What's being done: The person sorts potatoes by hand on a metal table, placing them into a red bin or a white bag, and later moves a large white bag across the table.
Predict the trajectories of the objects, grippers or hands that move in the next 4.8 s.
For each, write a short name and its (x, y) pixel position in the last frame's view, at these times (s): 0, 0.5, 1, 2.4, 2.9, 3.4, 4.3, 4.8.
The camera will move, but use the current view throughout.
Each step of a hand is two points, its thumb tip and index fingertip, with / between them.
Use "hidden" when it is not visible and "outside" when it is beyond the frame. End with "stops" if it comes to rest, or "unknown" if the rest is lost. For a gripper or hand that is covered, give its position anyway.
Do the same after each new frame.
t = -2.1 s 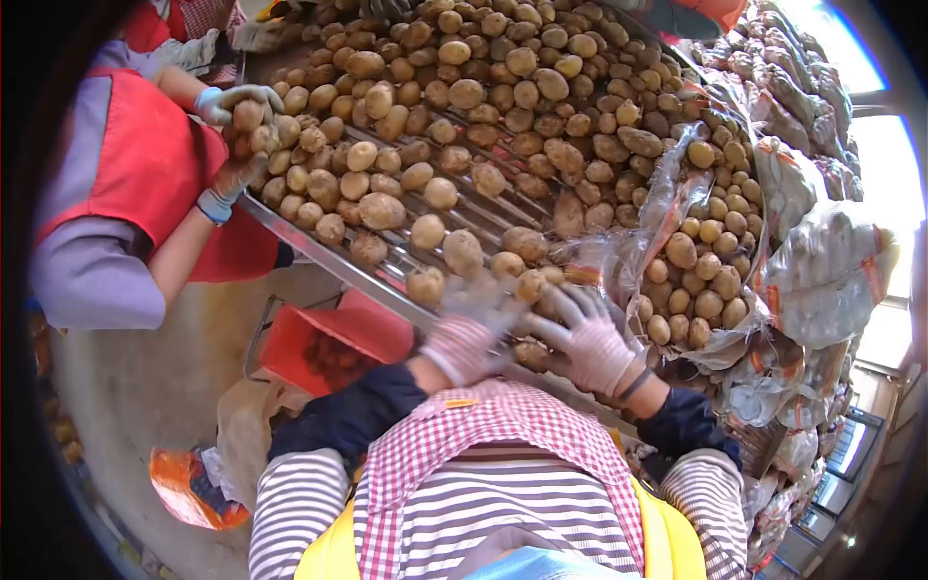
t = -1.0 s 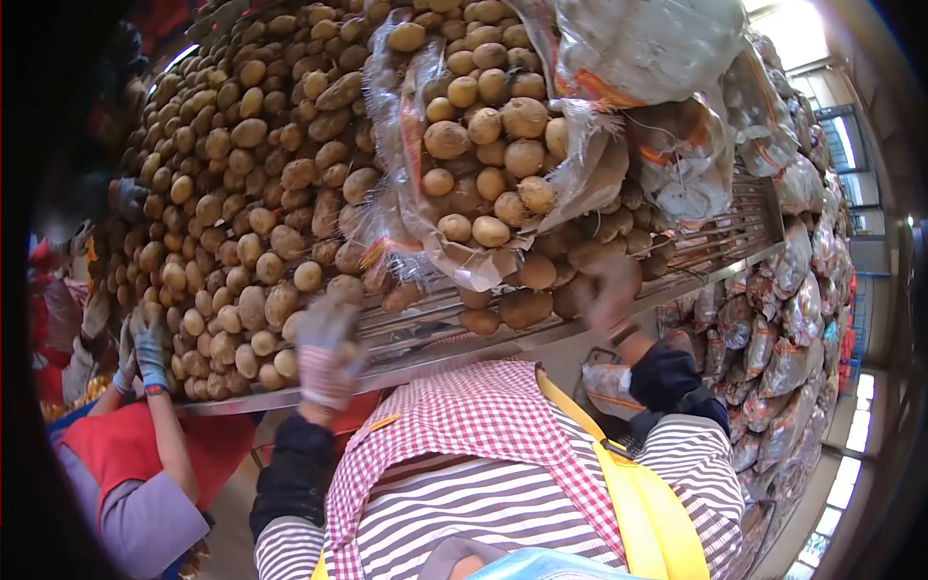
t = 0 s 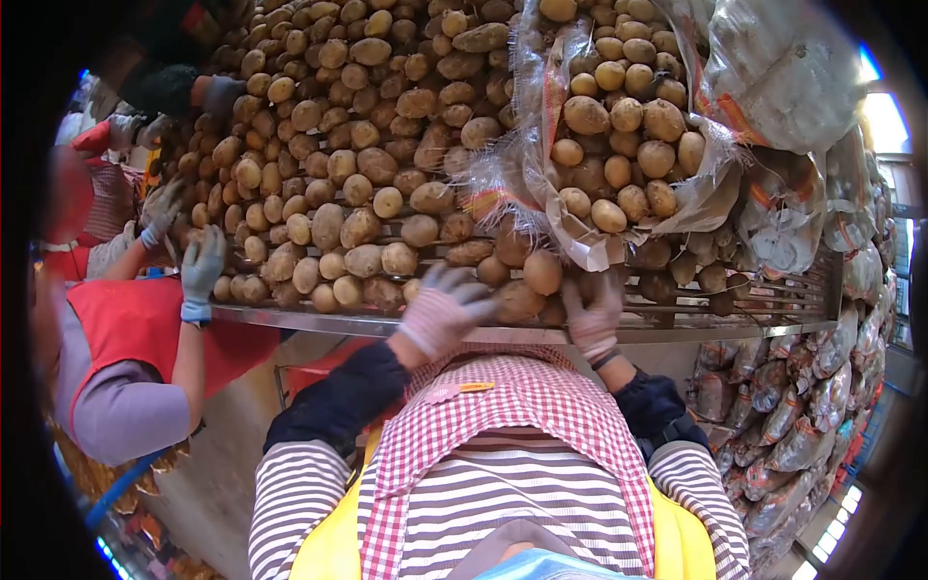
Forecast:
left hand: (474, 319)/(494, 303) (431, 302)/(415, 284) (511, 315)/(477, 268) (260, 159)/(229, 148) (456, 169)/(456, 121) (439, 200)/(442, 193) (591, 314)/(606, 276) (501, 309)/(506, 267)
right hand: (575, 283)/(578, 261) (512, 295)/(499, 265) (560, 312)/(543, 298) (295, 143)/(269, 127) (685, 264)/(704, 246) (751, 271)/(740, 261) (692, 218)/(702, 207) (606, 310)/(615, 272)

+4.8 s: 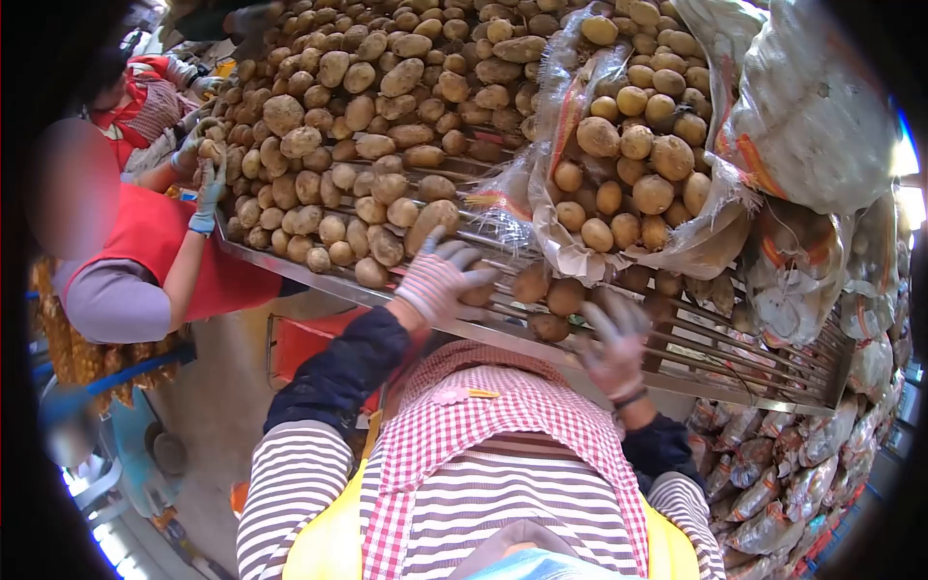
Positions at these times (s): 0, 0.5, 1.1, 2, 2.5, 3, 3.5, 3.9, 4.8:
rough brown potato: hidden hidden (312, 249) (295, 276) hidden hidden hidden hidden hidden
large oblong pale potato: hidden hidden hidden hidden hidden hidden (275, 88) (265, 80) (248, 256)
left hand: (480, 307)/(494, 268) (403, 203)/(388, 172) (332, 248)/(299, 238) (321, 281)/(280, 275) (323, 421)/(295, 430) (340, 202)/(311, 153) (284, 115)/(292, 84) (276, 83)/(268, 78) (223, 264)/(246, 239)
right hand: (584, 333)/(599, 297) (599, 340)/(609, 292) (397, 254)/(375, 251) (368, 215)/(345, 198) (385, 224)/(359, 201) (349, 190)/(319, 164) (318, 95)/(291, 97) (312, 50)/(301, 30) (344, 155)/(327, 132)

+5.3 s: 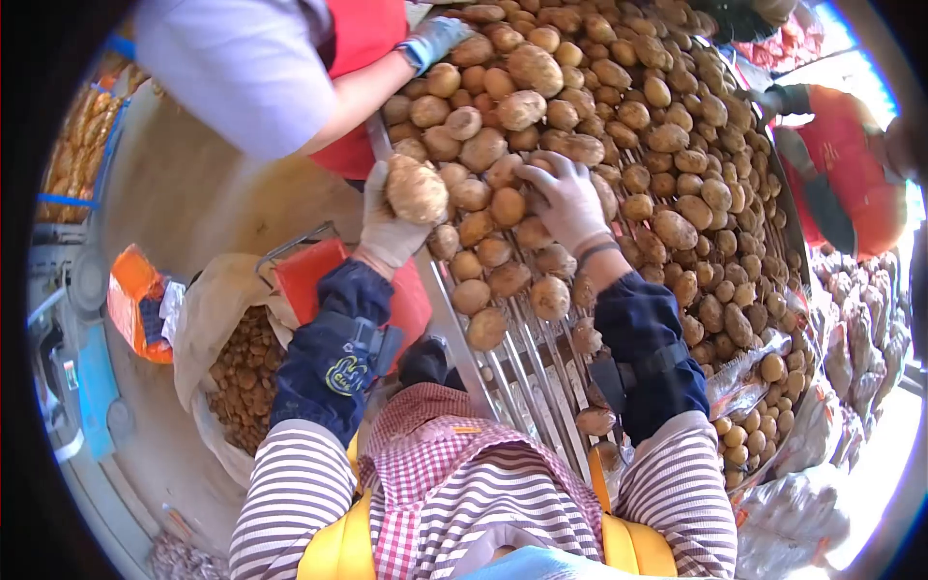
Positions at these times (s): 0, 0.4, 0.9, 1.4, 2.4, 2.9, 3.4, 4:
large oblong pale potato: (415, 190) (373, 300) (247, 401) hidden hidden hidden hidden hidden
small pale potato: hidden hidden hidden hidden (450, 147) (450, 206) (452, 204) (452, 198)
left hand: (369, 164)/(410, 161) (339, 265)/(397, 271) (227, 398)/(239, 389) (454, 179)/(443, 129) (468, 157)/(456, 123) (462, 217)/(460, 180) (464, 211)/(463, 175) (461, 209)/(465, 174)
right hand: (541, 196)/(524, 169) (490, 278)/(488, 233) (473, 323)/(473, 289) (499, 258)/(503, 217) (735, 281)/(763, 272) (721, 268)/(746, 270) (619, 166)/(639, 141) (651, 238)/(664, 228)

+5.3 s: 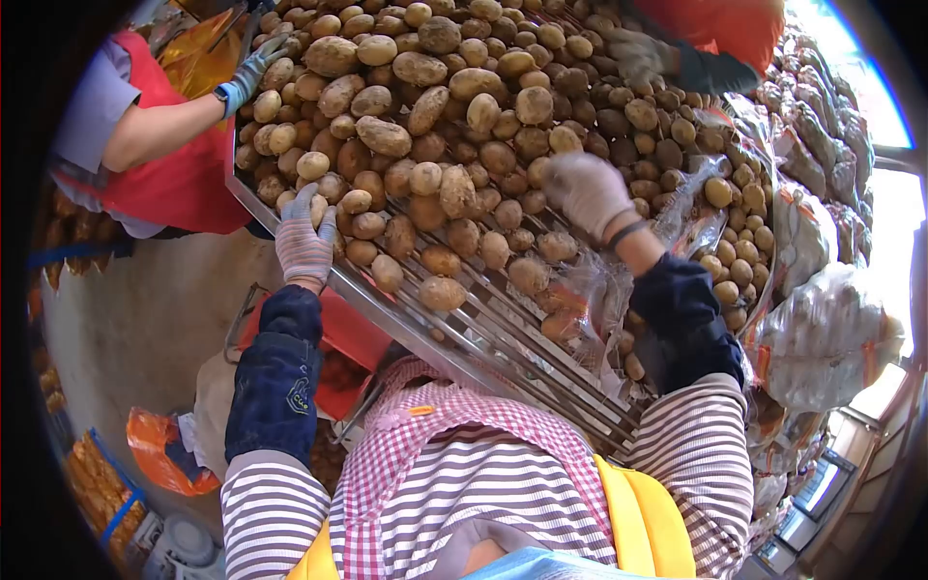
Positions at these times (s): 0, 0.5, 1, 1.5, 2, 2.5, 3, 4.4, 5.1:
small pale potato: (316, 210) (317, 210) (317, 210) (316, 209) (267, 254) hidden hidden hidden hidden
small round potato: hidden hidden hidden (423, 169) (376, 297) hidden hidden hidden hidden
left hand: (330, 209)/(313, 182) (329, 210)/(313, 184) (330, 209)/(313, 184) (330, 208)/(312, 184) (272, 250)/(263, 236) (269, 464)/(261, 465) (340, 306)/(316, 277) (426, 279)/(409, 234) (416, 278)/(398, 233)
right hand: (555, 184)/(549, 176) (488, 163)/(478, 150) (501, 200)/(498, 197) (416, 181)/(412, 156) (367, 287)/(365, 282) (354, 385)/(340, 348) (489, 387)/(486, 363) (533, 358)/(541, 324) (471, 94)/(470, 62)

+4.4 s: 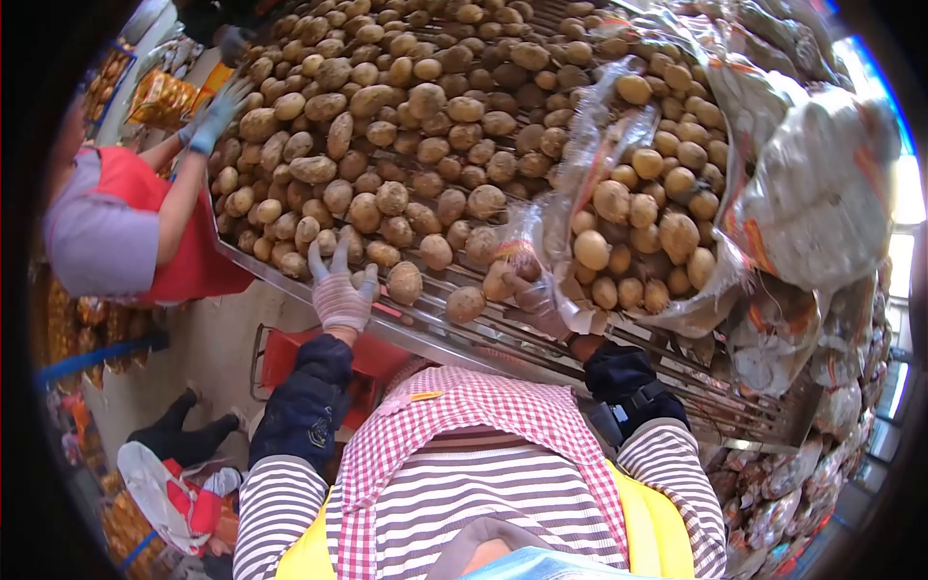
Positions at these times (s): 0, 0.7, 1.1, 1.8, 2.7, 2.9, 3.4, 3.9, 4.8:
large full white woven sack with orange stripe: (819, 188) (819, 188) (819, 188) (819, 188) (814, 218) (822, 232) (828, 239) (843, 325) (845, 337)
slit-open translucent woven sack: (645, 203) (645, 203) (645, 203) (645, 203) (645, 203) (645, 203) (645, 203) (645, 203) (668, 194)
left hand: (373, 270)/(346, 237) (367, 273)/(341, 240) (363, 269)/(339, 241) (362, 271)/(340, 243) (755, 218)/(747, 189) (786, 229)/(775, 199) (769, 207)/(753, 215) (852, 368)/(871, 325) (730, 281)/(704, 241)
right hand: (505, 319)/(498, 282) (352, 109)/(338, 87) (455, 285)/(443, 250) (808, 293)/(864, 304) (903, 257)/(909, 238) (899, 347)/(910, 353) (883, 382)/(896, 390) (805, 444)/(810, 449) (728, 417)/(734, 405)

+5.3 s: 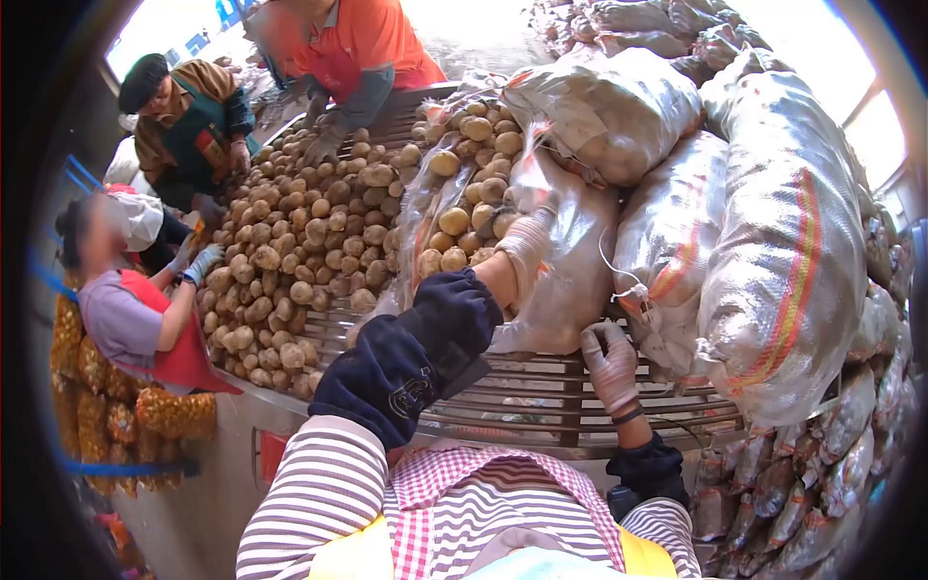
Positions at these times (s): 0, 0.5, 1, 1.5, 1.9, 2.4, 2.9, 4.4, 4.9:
slit-open translucent woven sack: (508, 232) (516, 223) (502, 223) (508, 211) (462, 200) (309, 235) (339, 220) (368, 12) (385, 24)
left hand: (561, 202)/(558, 214) (529, 234)/(535, 236) (548, 274)/(550, 259) (548, 228)/(559, 241) (459, 204)/(483, 219) (216, 252)/(246, 235) (334, 367)/(340, 330) (265, 377)/(281, 357) (290, 349)/(270, 331)
right hand: (581, 337)/(586, 337) (606, 315)/(598, 311) (609, 303)/(568, 295) (602, 316)/(574, 305) (537, 289)/(534, 285) (314, 278)/(317, 283) (358, 257)/(361, 253) unknown

